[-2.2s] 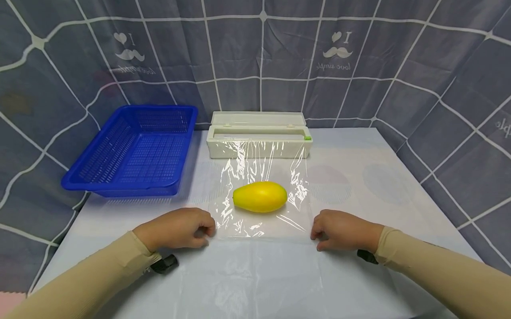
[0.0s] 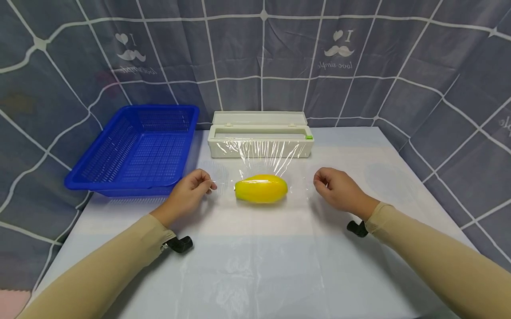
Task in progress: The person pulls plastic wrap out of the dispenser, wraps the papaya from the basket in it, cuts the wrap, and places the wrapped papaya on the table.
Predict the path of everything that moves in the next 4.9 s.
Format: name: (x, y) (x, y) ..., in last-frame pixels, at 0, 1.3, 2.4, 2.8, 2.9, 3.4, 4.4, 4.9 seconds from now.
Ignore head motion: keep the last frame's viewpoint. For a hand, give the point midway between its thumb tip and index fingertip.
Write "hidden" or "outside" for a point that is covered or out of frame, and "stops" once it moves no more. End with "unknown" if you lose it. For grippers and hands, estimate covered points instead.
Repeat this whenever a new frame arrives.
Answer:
left hand: (207, 185) (214, 182) (225, 186) (227, 188) (227, 187) (235, 180) (244, 181) (241, 178)
right hand: (314, 185) (306, 183) (308, 183) (305, 172) (293, 177) (280, 187) (274, 181) (276, 177)

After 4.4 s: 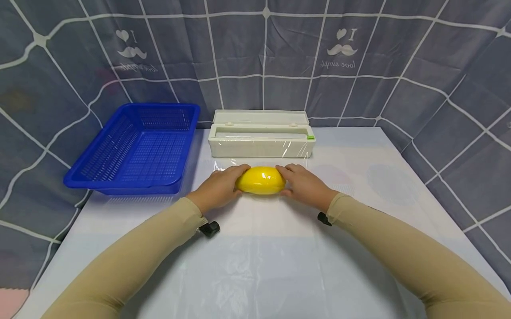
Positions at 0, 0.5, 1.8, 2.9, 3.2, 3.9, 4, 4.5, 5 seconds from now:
yellow papaya: (261, 181) (261, 179) (260, 169) (260, 165) (260, 164) stops
clear plastic wrap sheet: (261, 170) (262, 168) (261, 162) (260, 159) stops
left hand: (245, 181) (242, 178) (238, 174) (244, 165) (243, 164) (242, 159) stops
right hand: (275, 181) (277, 177) (277, 167) (268, 165) (273, 163) (274, 162) stops

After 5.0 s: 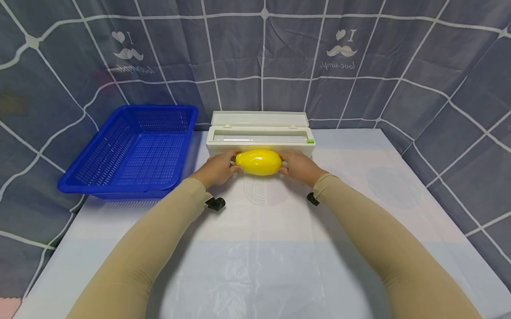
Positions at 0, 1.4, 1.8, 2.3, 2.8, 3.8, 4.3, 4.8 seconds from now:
yellow papaya: (259, 162) (262, 163) (268, 154) (272, 147) stops
clear plastic wrap sheet: (259, 159) (262, 159) (268, 151) (270, 145) stops
left hand: (240, 161) (238, 159) (238, 155) (235, 147) (239, 140) (288, 133) (306, 135) (310, 137)
right hand: (275, 162) (278, 160) (281, 158) (290, 152) (308, 138) stops

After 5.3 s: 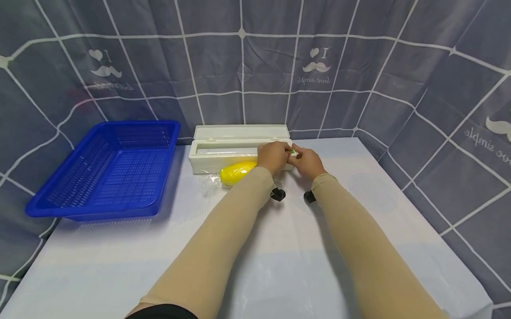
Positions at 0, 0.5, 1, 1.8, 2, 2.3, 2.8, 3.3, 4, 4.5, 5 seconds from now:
green slide cutter tab: (291, 152) (291, 153) (289, 152) (279, 152) (276, 153) (274, 153) (260, 152) (246, 153) (233, 153) (203, 153) (194, 154)
left hand: (289, 149) (288, 150) (286, 151) (276, 151) (272, 151) (271, 151) (256, 151) (242, 152) (230, 152) (198, 150) (188, 151)

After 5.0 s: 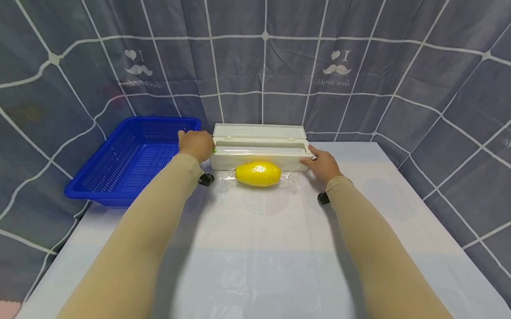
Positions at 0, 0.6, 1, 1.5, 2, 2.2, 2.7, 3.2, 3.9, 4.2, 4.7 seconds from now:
left hand: (208, 147) (208, 147) (208, 147) (208, 147) (208, 147) (208, 147) (208, 148) (214, 147) (223, 151) stops
right hand: (302, 151) (302, 151) (303, 151) (303, 150) (304, 151) (304, 150) (305, 150) (305, 150) (306, 151) (310, 158) (300, 155)

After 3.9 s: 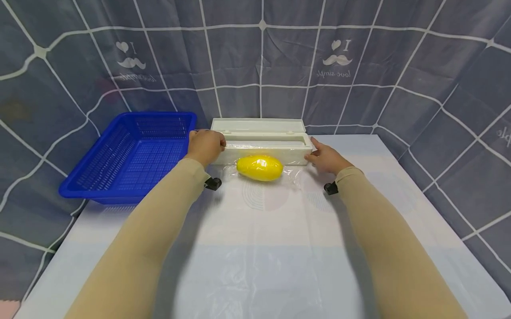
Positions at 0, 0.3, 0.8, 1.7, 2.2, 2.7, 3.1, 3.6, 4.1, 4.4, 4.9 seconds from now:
yellow papaya: (259, 168) (259, 168) (259, 168) (259, 168) (260, 170) (260, 174) (261, 176) stops
clear plastic wrap sheet: (259, 165) (260, 166) (260, 163) (260, 164) (259, 166) (260, 171) (260, 174) (262, 177) stops
left hand: (220, 147) (221, 147) (221, 148) (222, 146) (220, 148) (219, 153) (228, 159) (245, 177) (242, 183) stops
right hand: (306, 146) (310, 153) (299, 151) (293, 151) (280, 155) (283, 158) (282, 163) (281, 173) (283, 180) (283, 181) (278, 181)

